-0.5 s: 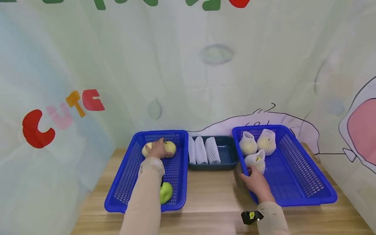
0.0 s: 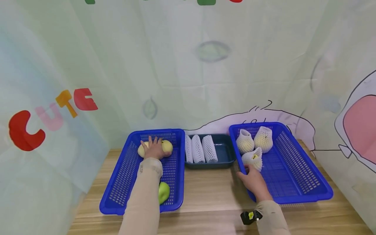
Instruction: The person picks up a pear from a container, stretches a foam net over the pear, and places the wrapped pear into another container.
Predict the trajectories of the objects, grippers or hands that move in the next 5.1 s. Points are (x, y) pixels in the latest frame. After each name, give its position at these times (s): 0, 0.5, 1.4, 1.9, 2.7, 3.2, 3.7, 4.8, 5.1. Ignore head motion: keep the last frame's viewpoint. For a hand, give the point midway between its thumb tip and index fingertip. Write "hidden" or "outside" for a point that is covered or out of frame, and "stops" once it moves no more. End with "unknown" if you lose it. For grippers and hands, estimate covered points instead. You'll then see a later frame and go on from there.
yellow pear: (167, 148) (170, 151) (171, 128) (180, 146) (204, 165) (213, 178) (214, 179) stops
left hand: (159, 145) (163, 148) (164, 126) (174, 143) (196, 161) (207, 176) (207, 177) (177, 168) (178, 169)
right hand: (233, 169) (233, 169) (233, 168) (234, 169) (234, 169) (234, 169) (234, 168) (231, 153) (208, 136)

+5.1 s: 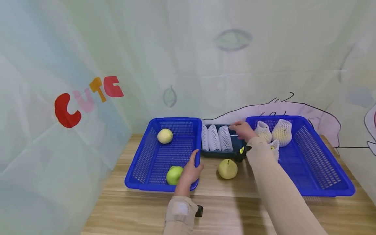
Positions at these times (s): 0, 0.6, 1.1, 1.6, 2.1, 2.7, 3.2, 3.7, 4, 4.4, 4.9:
white foam net sleeve: (225, 139) (229, 138) (229, 132) (226, 143) (226, 146) (230, 152) (230, 154) (229, 162) stops
left hand: (194, 156) (194, 156) (193, 151) (211, 145) (204, 145) (212, 146) (215, 157) (215, 165) (217, 168) (214, 167) (219, 166)
right hand: (224, 127) (224, 134) (227, 128) (226, 139) (230, 139) (232, 149) (231, 161) (230, 169) (230, 170) (233, 166) (230, 161)

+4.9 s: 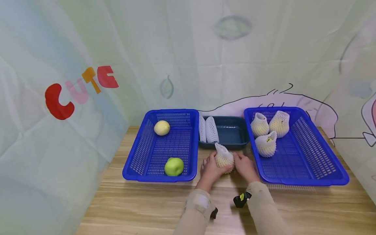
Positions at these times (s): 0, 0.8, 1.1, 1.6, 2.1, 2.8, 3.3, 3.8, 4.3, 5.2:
yellow pear: (224, 161) (225, 163) (225, 160) (238, 146) (299, 113) (286, 141) (285, 143) stops
white foam net sleeve: (224, 157) (225, 159) (225, 156) (239, 140) (302, 110) (287, 138) stops
left hand: (216, 158) (216, 162) (215, 160) (224, 146) (196, 150) (191, 151) (191, 151) (190, 150) (181, 125) (158, 129)
right hand: (227, 154) (224, 153) (220, 157) (232, 142) (290, 113) (276, 143) (279, 138) (251, 139) (246, 146) (244, 147)

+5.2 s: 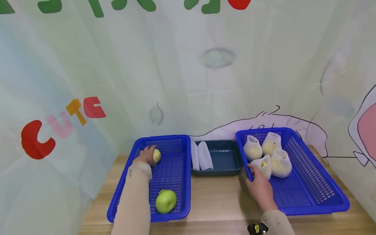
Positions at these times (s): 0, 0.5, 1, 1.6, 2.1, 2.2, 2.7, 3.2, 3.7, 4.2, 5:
yellow pear: (155, 155) (161, 163) (172, 141) (202, 163) (216, 179) (217, 181) (219, 186) (220, 188) (220, 191) stops
white foam net sleeve: (205, 156) (205, 156) (205, 156) (205, 156) (205, 156) (205, 156) (205, 156) (205, 156) (205, 156) (205, 156) (213, 155)
left hand: (149, 155) (155, 162) (165, 140) (196, 160) (209, 176) (210, 178) (212, 184) (211, 182) (185, 176) (183, 177) (186, 174)
right hand: (239, 171) (240, 171) (240, 171) (240, 170) (240, 170) (240, 170) (240, 169) (240, 169) (239, 169) (218, 142) (211, 145)

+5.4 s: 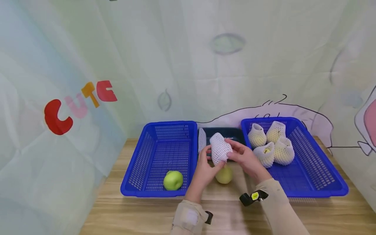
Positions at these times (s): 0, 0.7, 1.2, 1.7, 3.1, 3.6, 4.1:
yellow pear: (224, 174) (224, 174) (224, 174) (224, 174) (222, 171) (224, 173) (235, 169)
white foam net sleeve: (220, 148) (224, 156) (225, 160) (226, 164) (222, 168) (223, 171) (233, 167)
left hand: (210, 153) (206, 155) (203, 153) (209, 160) (214, 170) (216, 173) (223, 160)
right hand: (217, 145) (222, 152) (229, 151) unknown

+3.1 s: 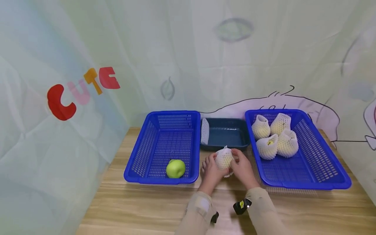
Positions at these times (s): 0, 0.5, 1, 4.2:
yellow pear: (224, 162) (226, 165) (237, 160) (280, 137)
white foam net sleeve: (224, 159) (226, 162) (237, 158) (282, 134)
left hand: (216, 161) (218, 164) (226, 152) (197, 150)
right hand: (224, 154) (226, 158) (235, 146) (273, 135)

